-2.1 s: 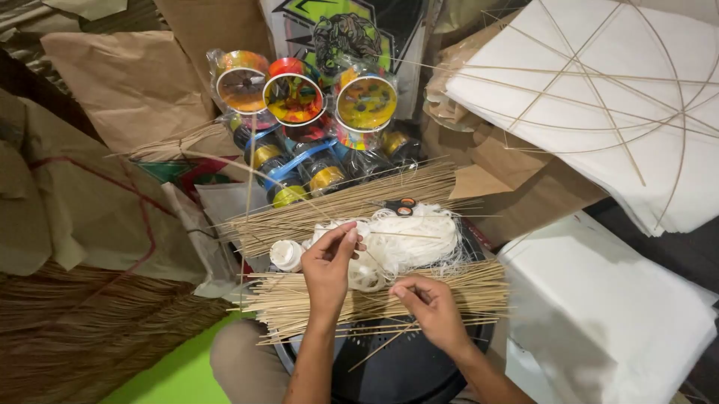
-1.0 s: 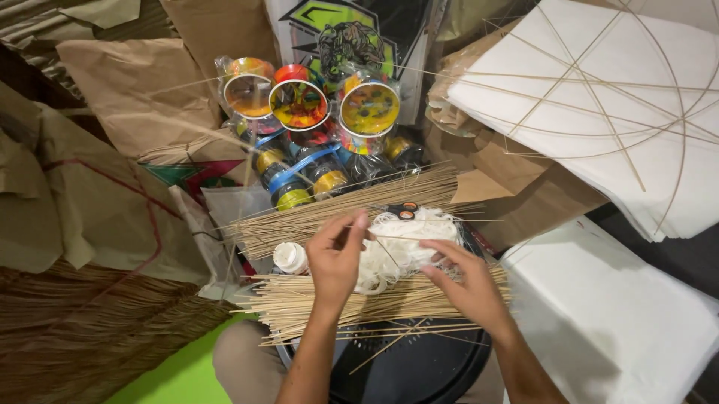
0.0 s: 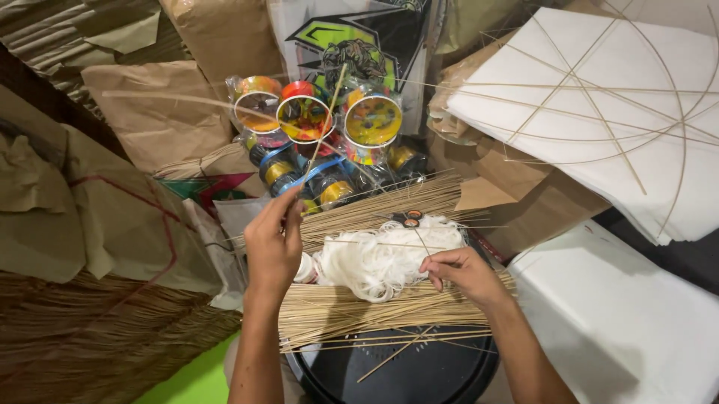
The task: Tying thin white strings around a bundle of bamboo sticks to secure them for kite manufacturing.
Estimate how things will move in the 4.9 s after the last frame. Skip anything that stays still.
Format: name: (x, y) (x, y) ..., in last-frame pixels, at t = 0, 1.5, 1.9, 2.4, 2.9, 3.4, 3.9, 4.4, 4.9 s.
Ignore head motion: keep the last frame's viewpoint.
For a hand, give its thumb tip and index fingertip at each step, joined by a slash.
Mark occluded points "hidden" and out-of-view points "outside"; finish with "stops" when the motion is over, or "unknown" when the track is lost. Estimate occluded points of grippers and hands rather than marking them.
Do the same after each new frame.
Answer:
bamboo kite frame with string: (319, 148) (294, 253) (292, 254) (291, 254) (277, 252) (273, 251) (304, 227) (361, 200) (476, 134)
left hand: (295, 203)/(302, 187) (290, 228)/(299, 226) (287, 235)/(295, 233) (285, 234)/(295, 231) (272, 233)/(280, 229) (266, 232)/(276, 229) (311, 215)/(320, 213) (368, 197)/(371, 198) (389, 219)/(388, 188)
right hand: (426, 267)/(417, 267) (431, 268)/(424, 259) (452, 251)/(441, 248) (433, 288)/(422, 278) (440, 278)/(432, 280) (438, 280)/(428, 280) (413, 239)/(400, 228) (383, 175)/(374, 179) (528, 101)/(537, 89)

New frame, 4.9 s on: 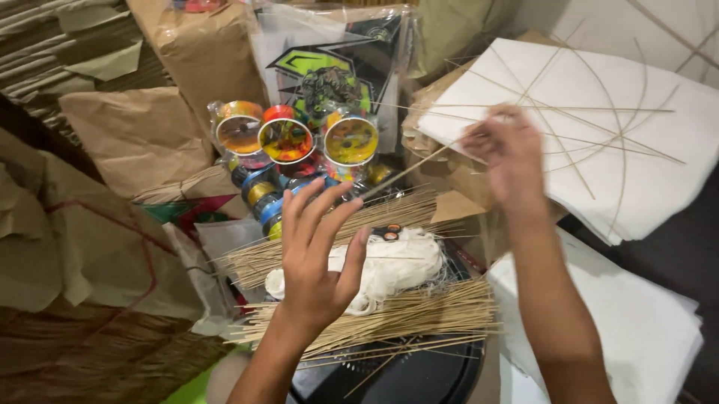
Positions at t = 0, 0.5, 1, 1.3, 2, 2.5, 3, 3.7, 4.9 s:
bamboo kite frame with string: (444, 151) (610, 128) (596, 121) (595, 120) (591, 130) stops
single thin bamboo stick: (382, 259) (382, 259) (382, 259) (382, 259) (382, 259) (382, 259) (382, 259) (382, 259) (367, 250)
left hand: (365, 229)/(362, 201) (390, 226)/(389, 205) (387, 239)/(385, 219) (374, 252)/(374, 237) (362, 301)/(349, 279) (367, 306)/(350, 281) (367, 305)/(356, 287) (360, 302)/(359, 301) (368, 307)/(355, 295)
right hand: (486, 122)/(493, 111) (707, 138)/(706, 143) (672, 119)/outside (653, 134)/outside (419, 274)/(416, 251) (372, 302)/(370, 279) (373, 300)/(372, 290) (375, 297)/(377, 290) (388, 253)/(384, 248)

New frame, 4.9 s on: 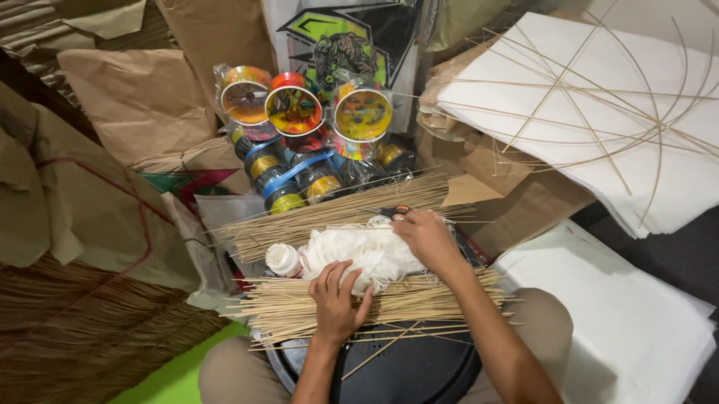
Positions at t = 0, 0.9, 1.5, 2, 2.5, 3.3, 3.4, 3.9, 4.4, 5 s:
single thin bamboo stick: (373, 228) (372, 181) hidden hidden hidden hidden hidden hidden hidden hidden
left hand: (372, 286)/(359, 272) (369, 284)/(360, 273) (368, 284)/(359, 273) (362, 283)/(359, 270) (364, 318)/(361, 312) (365, 318)/(360, 316) (363, 317)/(360, 315) (365, 311)/(359, 312) (364, 313)/(361, 311) (361, 313)/(365, 302)
right hand: (395, 232)/(392, 226) (390, 206)/(391, 205) (392, 218)/(390, 209) (373, 293)/(365, 263) (374, 330)/(382, 314) (384, 310)/(382, 306) (384, 308)/(385, 307) (385, 303)/(384, 301) (386, 307)/(378, 305) (380, 304)/(375, 299)

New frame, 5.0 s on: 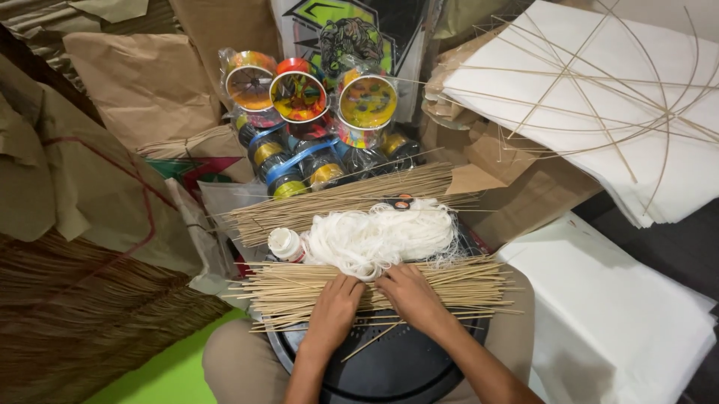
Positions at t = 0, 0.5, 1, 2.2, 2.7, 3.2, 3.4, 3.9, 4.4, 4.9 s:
left hand: (361, 297)/(365, 286) (357, 295)/(362, 291) (356, 292)/(363, 285) (348, 290)/(359, 283) (348, 284)/(348, 278) (355, 299)/(364, 290) (363, 297)/(364, 292) (359, 297)/(362, 293) (355, 290)/(356, 282) (339, 284)/(331, 279)
right hand: (380, 289)/(375, 284) (380, 290)/(379, 289) (379, 289)/(380, 288) (381, 286)/(380, 284) (384, 282)/(383, 279) (386, 290)/(379, 288) (385, 290)/(377, 285) (378, 288)/(380, 286) (385, 282)/(384, 284) (393, 281)/(387, 277)

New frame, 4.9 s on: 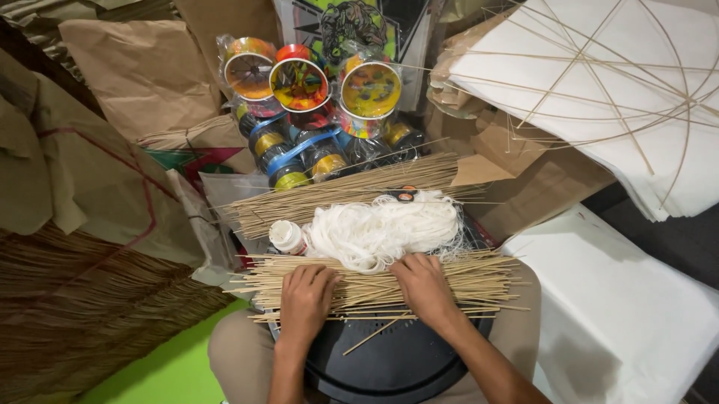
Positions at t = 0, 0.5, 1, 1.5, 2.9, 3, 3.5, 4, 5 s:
left hand: (341, 279)/(333, 274) (294, 271)/(304, 263) (324, 281)/(323, 271) (340, 288)/(344, 280) (350, 286)/(351, 282) (347, 287)/(350, 282) (376, 301)/(374, 296) (371, 300)/(365, 302) (371, 300)/(365, 300)
right hand: (396, 276)/(390, 271) (392, 276)/(386, 269) (391, 280)/(385, 272) (407, 276)/(400, 270) (408, 276)/(405, 270) (407, 277)/(403, 272) (391, 281)/(391, 278) (386, 290)/(385, 289) (381, 290)/(386, 292)

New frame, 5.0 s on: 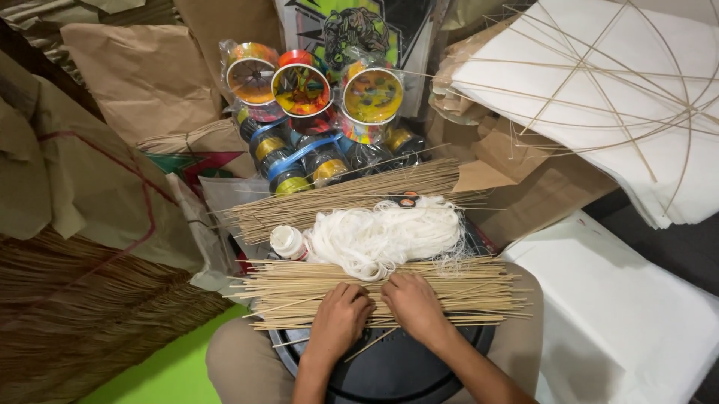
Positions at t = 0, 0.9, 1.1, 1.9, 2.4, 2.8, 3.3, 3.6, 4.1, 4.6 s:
left hand: (372, 306)/(367, 306) (354, 295)/(362, 290) (353, 293)/(361, 290) (319, 289)/(318, 286) (324, 298)/(324, 291) (359, 300)/(360, 297) (355, 306)/(354, 306) (357, 306)/(358, 304) (359, 303)/(358, 298) (343, 297)/(345, 290)
right hand: (383, 296)/(387, 298) (387, 291)/(384, 287) (388, 292)/(388, 289) (412, 278)/(408, 271) (421, 274)/(421, 270) (390, 299)/(389, 294) (384, 307)/(380, 304) (380, 302)/(381, 297) (380, 301)/(384, 301) (383, 297)/(380, 289)

